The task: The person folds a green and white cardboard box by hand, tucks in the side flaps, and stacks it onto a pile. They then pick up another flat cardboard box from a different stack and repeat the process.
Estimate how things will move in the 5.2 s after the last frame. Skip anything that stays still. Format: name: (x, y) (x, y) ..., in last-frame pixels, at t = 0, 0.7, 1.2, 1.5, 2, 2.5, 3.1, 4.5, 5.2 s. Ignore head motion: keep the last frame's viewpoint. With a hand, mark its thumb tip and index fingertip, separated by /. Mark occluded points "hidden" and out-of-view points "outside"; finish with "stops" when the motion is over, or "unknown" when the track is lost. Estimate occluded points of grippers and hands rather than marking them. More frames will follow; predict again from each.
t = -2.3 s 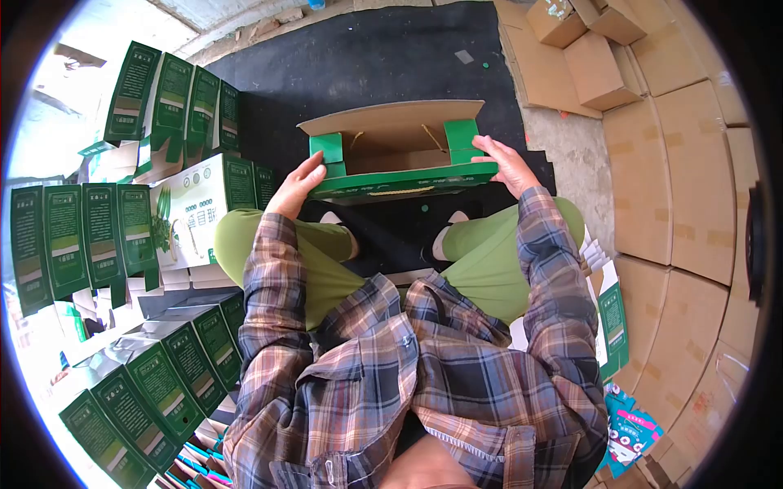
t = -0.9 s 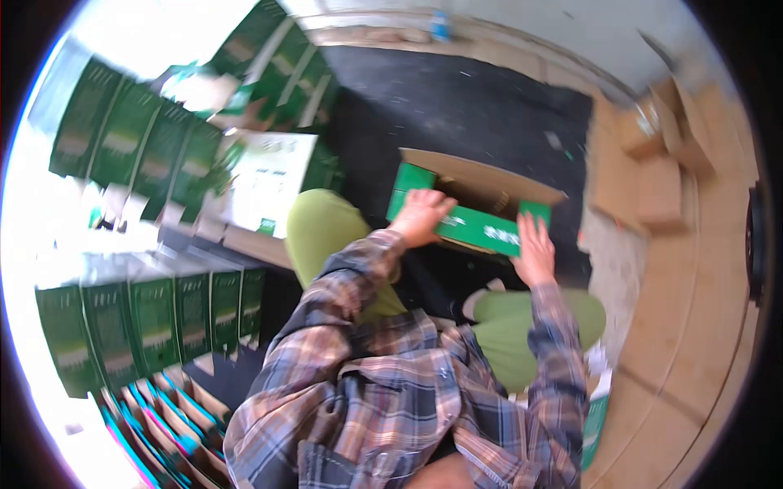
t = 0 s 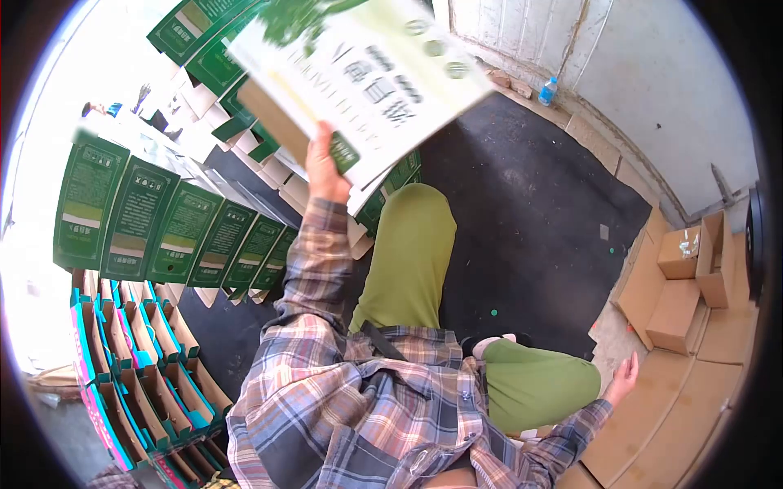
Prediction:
green and white cardboard box: (361, 79) (329, 131) (337, 123) (336, 134) stops
green and white cardboard box: (554, 485) (554, 485) (554, 485) outside outside outside outside (593, 297) (592, 299)
left hand: (323, 120)/(335, 117) (304, 156)/(319, 152) (368, 137)/(345, 120) (507, 227)/(520, 217) (489, 246)/(501, 238) (489, 247)/(499, 239) (491, 250)/(501, 242) (470, 176)/(477, 174) (483, 216)/(486, 207)
right hand: (625, 358)/(634, 350) (569, 401)/(571, 398) (509, 428)/(511, 429) (443, 451)/(443, 451) (457, 460)/(453, 457) (457, 461)/(453, 457) (482, 472)/(481, 465) (627, 325)/(609, 321) (598, 306)/(632, 310)

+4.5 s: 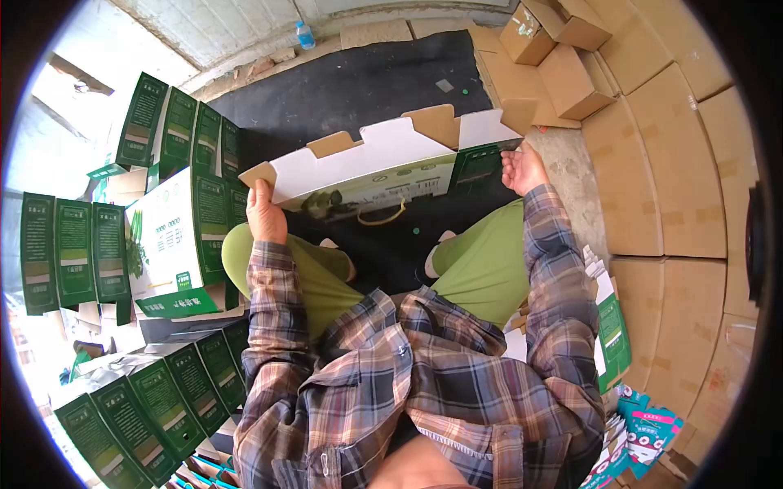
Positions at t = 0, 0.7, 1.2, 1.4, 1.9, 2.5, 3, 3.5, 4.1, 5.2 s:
green and white cardboard box: (385, 171) (367, 181) (370, 180) (359, 168) (353, 166) (359, 160) (339, 165) (338, 165) (334, 159) (354, 133)
left hand: (256, 179)/(263, 169) (294, 192)/(292, 183) (304, 192)/(302, 184) (269, 185)/(271, 181) (266, 178)/(241, 142) (314, 199)/(318, 179) (288, 181)/(281, 165) (322, 195)/(300, 163) (349, 214)/(337, 186) (271, 175)/(283, 170)
right hand: (520, 135)/(500, 148) (470, 149)/(505, 120) (493, 159)/(516, 132) (495, 157)/(505, 125) (487, 171)/(493, 143) (488, 170)/(495, 152) (454, 171)/(451, 164) (460, 160)/(452, 153) (441, 197)/(437, 167) (491, 133)/(478, 143)

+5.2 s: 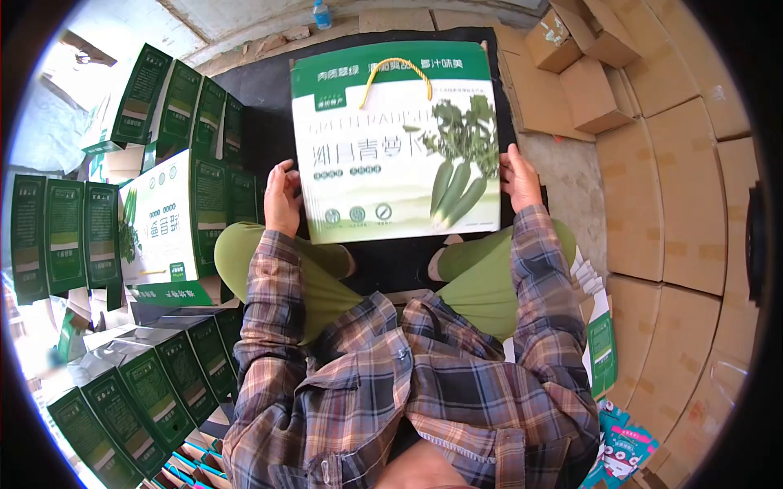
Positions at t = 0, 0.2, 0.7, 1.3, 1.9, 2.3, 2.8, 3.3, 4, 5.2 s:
green and white cardboard box: (395, 144) (393, 158) (399, 182) (399, 182) (392, 180) (392, 179) (392, 180) (395, 178) (133, 170) (146, 214)
left hand: (278, 164)/(291, 159) (297, 172)/(308, 171) (298, 171)/(312, 176) (328, 197)/(316, 172) (334, 188)/(322, 167) (351, 207)/(350, 176) (353, 219)/(356, 174) (369, 213)/(365, 174) (106, 251)/(111, 227) (191, 216)/(172, 203)
right hand: (512, 143)/(496, 150) (487, 163)/(482, 162) (489, 182)/(486, 181) (476, 179)/(476, 164) (466, 171)/(464, 158) (456, 206)/(451, 166) (455, 207)/(448, 166) (462, 192)/(467, 155) (566, 183)/(569, 169) (519, 322)/(522, 319)

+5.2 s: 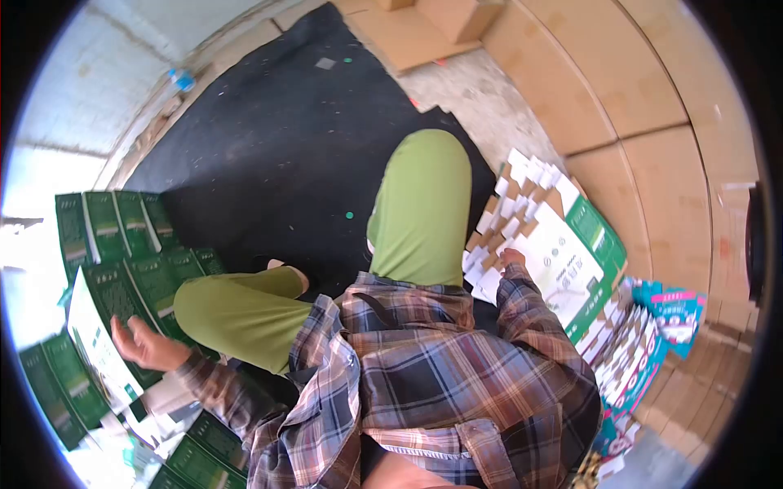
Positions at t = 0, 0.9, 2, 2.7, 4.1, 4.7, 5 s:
green and white cardboard box: (569, 259) (579, 272) (343, 134) (276, 186) (264, 182) (268, 188) (262, 191)
left hand: (130, 318)/(113, 315) (279, 243)/(277, 227) (202, 221)/(178, 206) (196, 225)/(187, 220) (176, 228)/(148, 201) (228, 234)/(224, 217) (234, 237)/(228, 218)
right hand: (499, 249)/(501, 245) (520, 297)/(507, 293) (497, 138)/(467, 133) (363, 90)/(395, 63) (378, 128)/(370, 93) (377, 130)/(377, 101) (337, 149)/(332, 140)

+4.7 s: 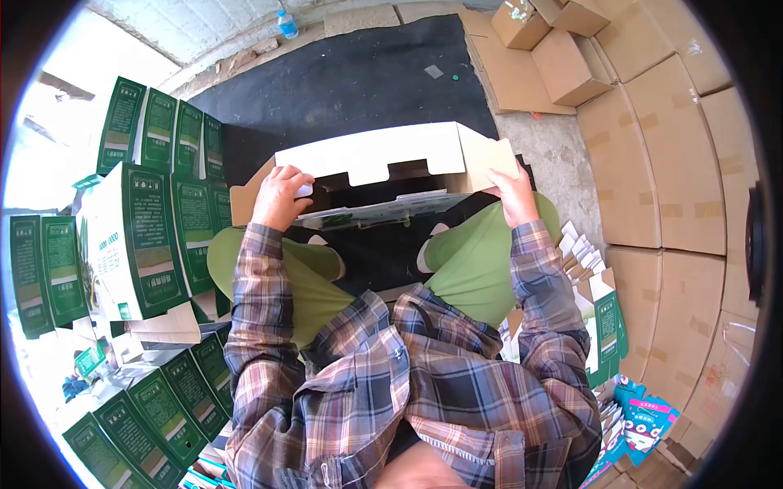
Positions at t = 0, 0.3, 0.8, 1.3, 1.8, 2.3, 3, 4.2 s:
green and white cardboard box: (377, 174) (371, 173) (365, 176) (367, 175) (368, 174) (368, 176) (367, 139) (374, 172)
left hand: (306, 197)/(309, 179) (310, 202)/(312, 181) (296, 217)/(277, 179) (318, 199)/(313, 172) (339, 214)/(330, 187) (320, 200)/(302, 174) (240, 172)/(260, 168) (310, 192)/(302, 179)
right hand: (487, 166)/(492, 140) (447, 166)/(443, 156) (443, 170)/(440, 160) (426, 197)/(422, 153) (426, 198)/(421, 173) (438, 167)/(444, 142) (490, 120)/(473, 121) (453, 146)/(447, 148)

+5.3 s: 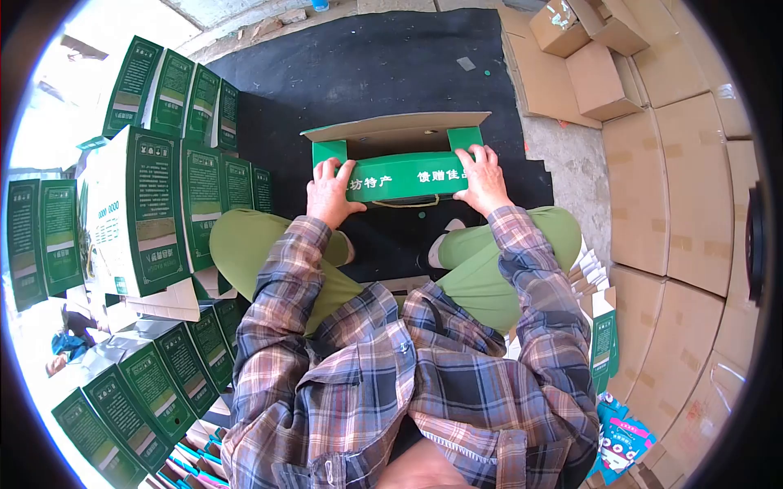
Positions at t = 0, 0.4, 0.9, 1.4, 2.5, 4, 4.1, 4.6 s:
green and white cardboard box: (398, 165) (396, 166) (399, 159) (398, 154) (85, 208) (101, 206) stops
green and white cardboard box: (603, 342) (603, 342) hidden hidden hidden (559, 351) (558, 352) (585, 344)
left hand: (359, 202)/(354, 159) (359, 203)/(358, 159) (359, 207)/(356, 159) (368, 204)/(356, 163) (63, 287)/(67, 266) (350, 205)/(358, 191) (348, 203)/(355, 189) (357, 198)/(363, 187)
right hand: (460, 191)/(459, 148) (461, 193)/(459, 153) (459, 197)/(450, 147) (467, 168)/(475, 118) (570, 190)/(573, 176) (512, 352)/(504, 349) (512, 351)/(504, 346) (580, 320)/(574, 314)

